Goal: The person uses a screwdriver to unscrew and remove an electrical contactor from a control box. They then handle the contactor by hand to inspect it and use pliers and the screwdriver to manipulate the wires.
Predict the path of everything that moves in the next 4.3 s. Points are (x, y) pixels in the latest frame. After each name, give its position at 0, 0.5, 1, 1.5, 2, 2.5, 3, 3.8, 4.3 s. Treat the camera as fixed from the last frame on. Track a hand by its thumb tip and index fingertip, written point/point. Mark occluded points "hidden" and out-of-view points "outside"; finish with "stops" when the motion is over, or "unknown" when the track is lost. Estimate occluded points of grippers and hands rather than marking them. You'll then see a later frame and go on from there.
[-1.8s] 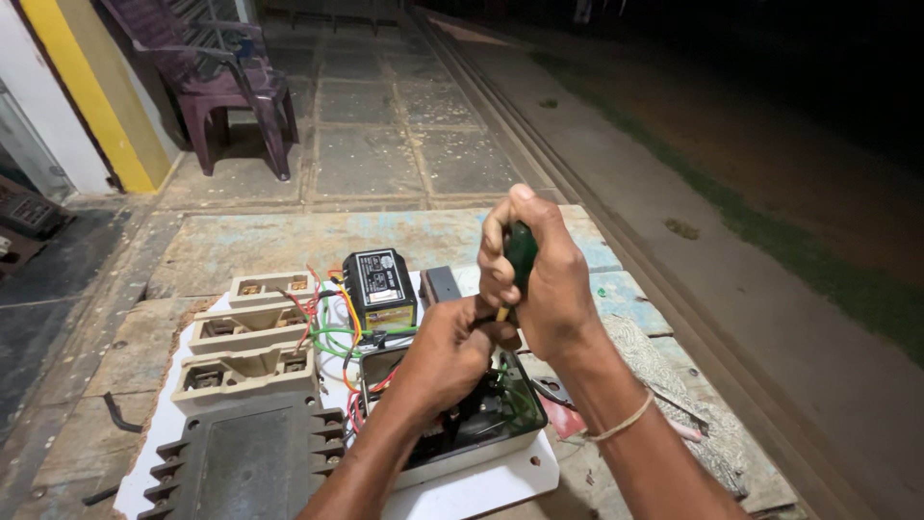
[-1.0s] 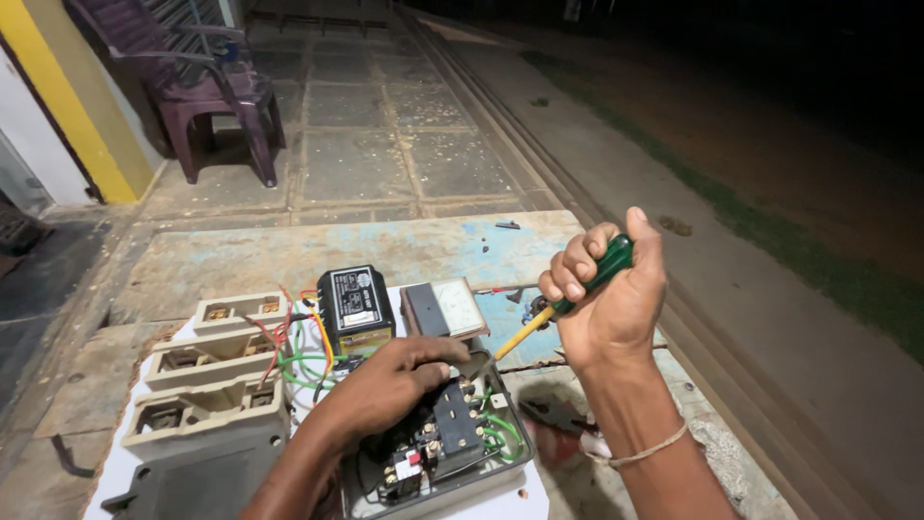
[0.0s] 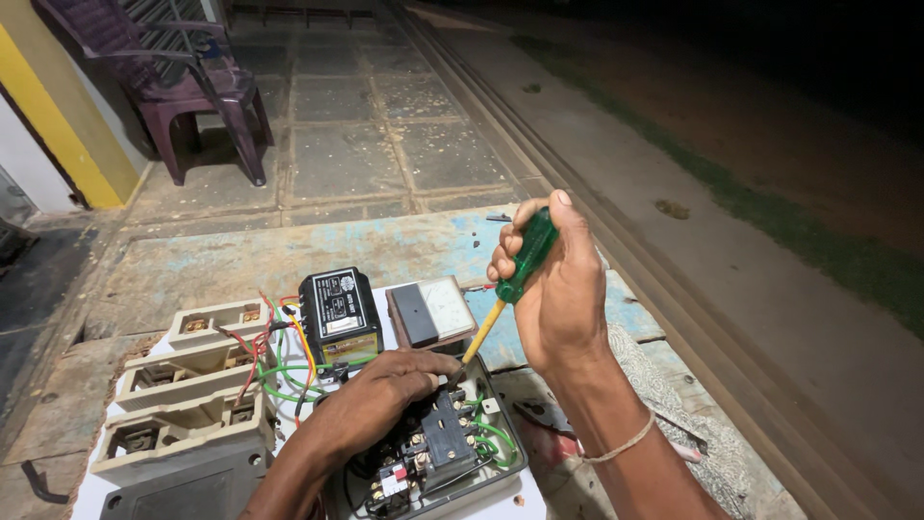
green-handled screwdriver with yellow shaft: (505, 295) (491, 297) (451, 303) (446, 300) (440, 297) (452, 299) (444, 307) (447, 305) (528, 338)
left hand: (426, 384)/(454, 374) (427, 385)/(450, 374) (454, 358)/(456, 357) (450, 354)/(465, 354) (449, 355)/(453, 359) (468, 357)/(465, 361) (470, 351)/(483, 347) (466, 357)/(453, 346) (380, 425)/(370, 409)
right hand: (566, 195)/(526, 225) (527, 202)/(496, 231) (456, 213)/(443, 245) (445, 185)/(457, 250) (440, 195)/(433, 253) (474, 173)/(445, 232) (469, 161)/(446, 232) (472, 177)/(452, 244) (645, 196)/(597, 266)

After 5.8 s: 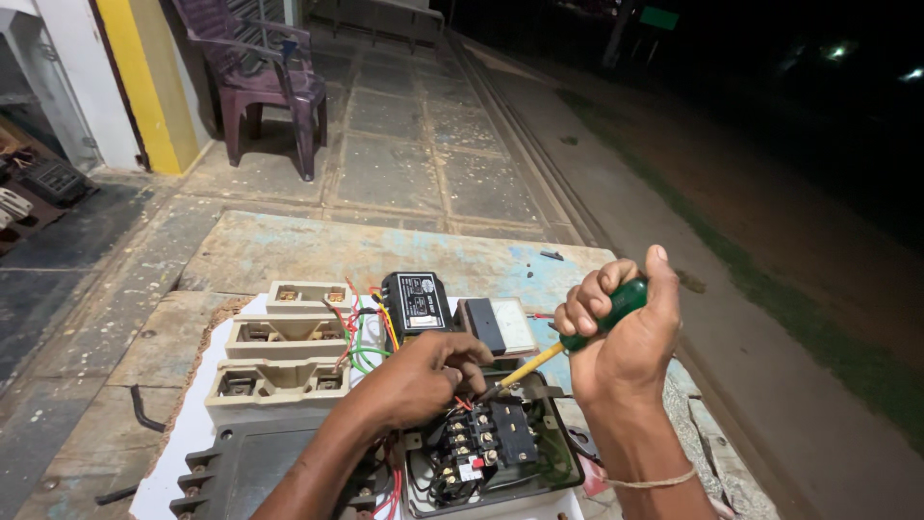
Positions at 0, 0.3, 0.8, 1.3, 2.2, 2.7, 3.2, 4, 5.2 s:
green-handled screwdriver with yellow shaft: (569, 342) (560, 330) (548, 335) (528, 341) (519, 330) (518, 318) (521, 329) (533, 339) hidden
left hand: (447, 385)/(490, 363) (445, 386)/(487, 366) (452, 382)/(488, 366) (468, 388)/(497, 378) (484, 380)/(493, 382) (492, 363)/(506, 370) (496, 369)/(513, 372) (502, 374)/(523, 379) (428, 407)/(471, 389)
right hand: (666, 246)/(618, 288) (652, 242)/(603, 274) (635, 250)/(582, 276) (586, 254)/(544, 286) (555, 226)/(551, 292) (556, 215)/(520, 271) (580, 222)/(533, 266) (591, 222)/(534, 268) (573, 324)/(578, 344)

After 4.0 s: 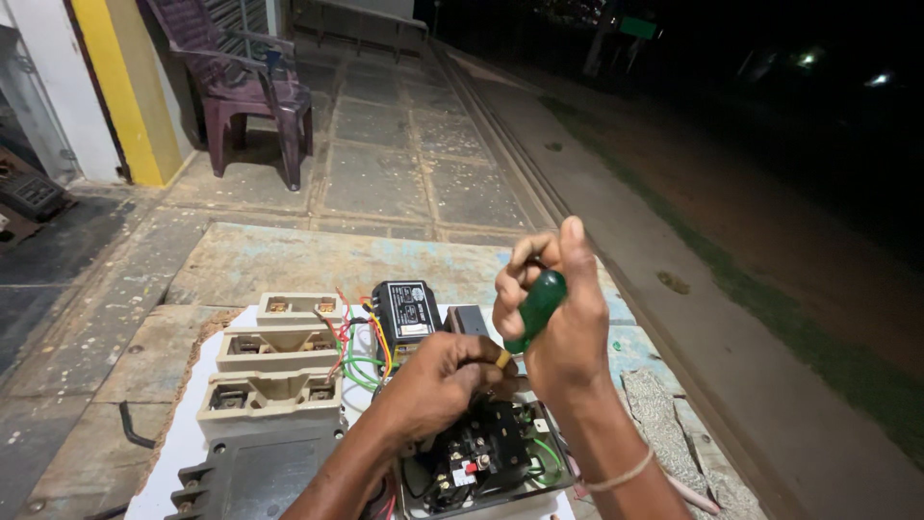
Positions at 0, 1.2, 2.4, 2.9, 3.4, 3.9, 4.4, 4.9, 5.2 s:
green-handled screwdriver with yellow shaft: (518, 338) hidden (533, 403) stops
left hand: (491, 374)/(512, 378) (419, 409)/(461, 390) (420, 406)/(459, 388) (451, 397)/(451, 380) (444, 394)/(440, 368) (440, 433)/(433, 407) (401, 401)/(393, 393) (405, 389)/(396, 389) (417, 396)/(405, 402)
right hand: (571, 224)/(518, 269) (558, 322)/(563, 342) (481, 376)/(490, 369) stops

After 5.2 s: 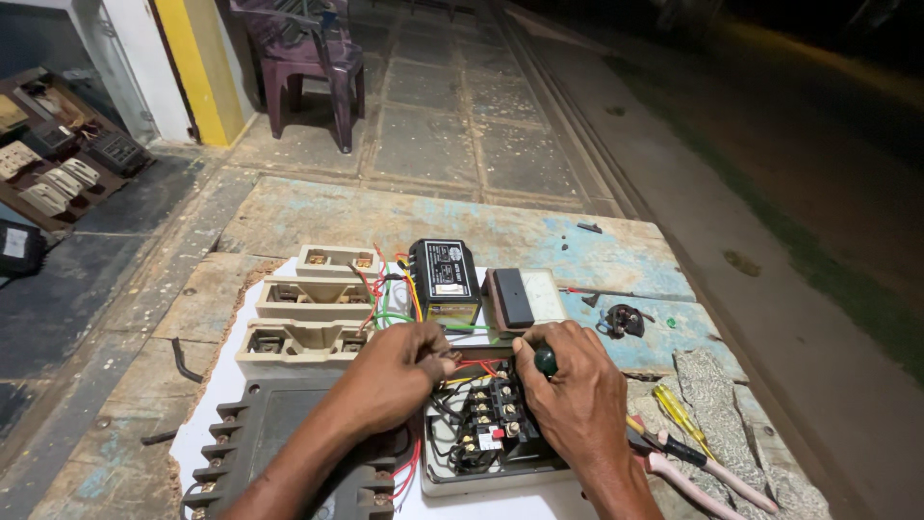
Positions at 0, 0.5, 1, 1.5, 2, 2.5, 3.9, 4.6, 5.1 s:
green-handled screwdriver with yellow shaft: (567, 376) (570, 375) (572, 376) (573, 375) (584, 386) (637, 440) (626, 452) (628, 432) (586, 434)
left hand: (450, 363)/(438, 368) (487, 454)/(488, 367) (491, 469)/(494, 377) (488, 463)/(485, 381) (485, 459)/(481, 379) (484, 461)/(487, 382) (495, 461)/(493, 385) (478, 446)/(483, 359) (488, 419)/(484, 360)
right hand: (520, 343)/(532, 346) (522, 342)/(533, 342) (523, 342)/(536, 343) (523, 341)/(536, 342) (535, 350)/(545, 348) (583, 429)/(589, 424) (588, 443)/(603, 453) (573, 404)/(580, 428) (527, 413)/(539, 383)

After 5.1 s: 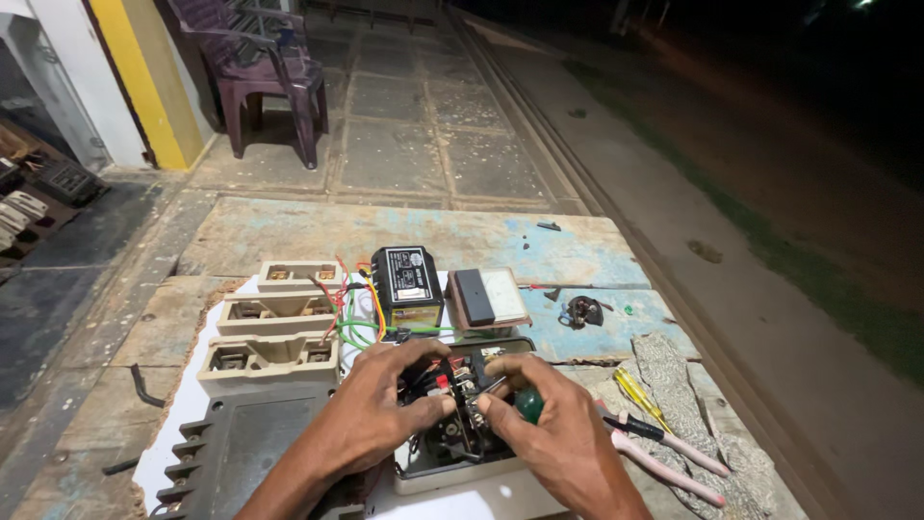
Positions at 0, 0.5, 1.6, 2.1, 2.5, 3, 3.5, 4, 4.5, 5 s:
green-handled screwdriver with yellow shaft: (540, 416) (549, 456) (506, 410) (498, 427) (523, 436) (577, 413) (620, 432) (671, 431) (695, 427) (697, 356)
black contactor block with red and white button: (453, 404) (439, 401) (458, 394) (453, 400) (470, 406) (488, 405) (519, 403) (569, 389) (611, 384) (630, 317)
left hand: (446, 411)/(443, 356) (439, 382)/(439, 353) (425, 406)/(444, 365) (421, 382)/(429, 357) (409, 362)/(419, 344) (420, 374)/(431, 357) (471, 396)/(471, 365) (523, 407)/(527, 362) (596, 405)/(581, 347) (617, 323)/(613, 297)
right hand: (483, 401)/(496, 374) (434, 449)/(466, 359) (460, 405)/(481, 370) (460, 417)/(478, 376) (476, 414)/(495, 376) (526, 402)/(527, 373) (570, 418)/(565, 369) (614, 418)/(598, 373) (636, 421)/(634, 381) (648, 347)/(651, 318)

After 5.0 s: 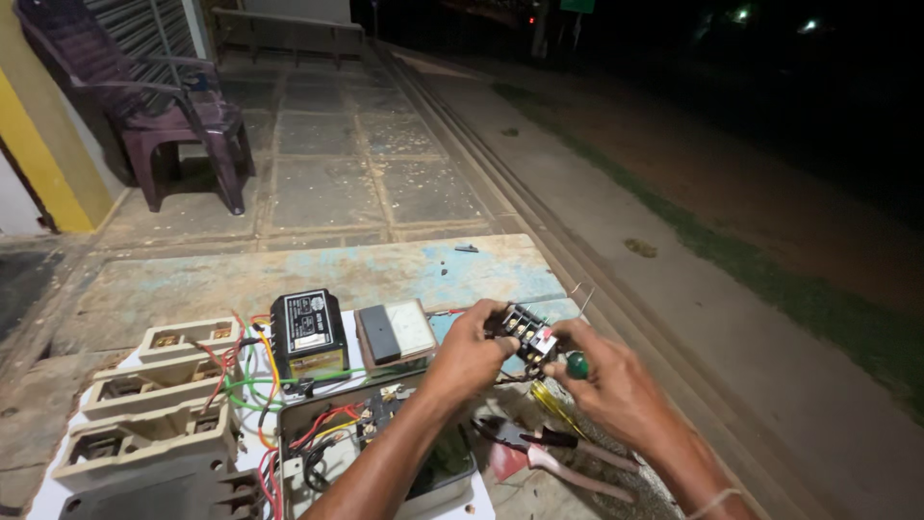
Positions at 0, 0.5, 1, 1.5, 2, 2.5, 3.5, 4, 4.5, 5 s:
green-handled screwdriver with yellow shaft: (582, 370) (591, 398) (569, 351) (559, 367) (556, 383) stops
black contactor block with red and white button: (525, 337) (507, 350) (510, 338) (500, 319) (508, 316) (516, 316) (510, 332) (513, 309) (499, 395) (433, 461)
left hand: (515, 344)/(511, 317) (493, 349)/(492, 331) (520, 379)/(495, 317) (503, 335)/(486, 298) (499, 335)/(512, 289) (514, 344)/(509, 289) (511, 341)/(487, 304) (528, 306)/(490, 301) (438, 388)/(455, 364) (408, 496)/(425, 435)
right hand: (542, 366)/(544, 334) (514, 377)/(524, 340) (558, 361)/(561, 343) (519, 361)/(524, 333) (524, 307)/(531, 301) (524, 306)/(516, 309) (525, 326)/(515, 296) (518, 349)/(535, 305) (540, 402)/(505, 389) (475, 488)/(461, 447)

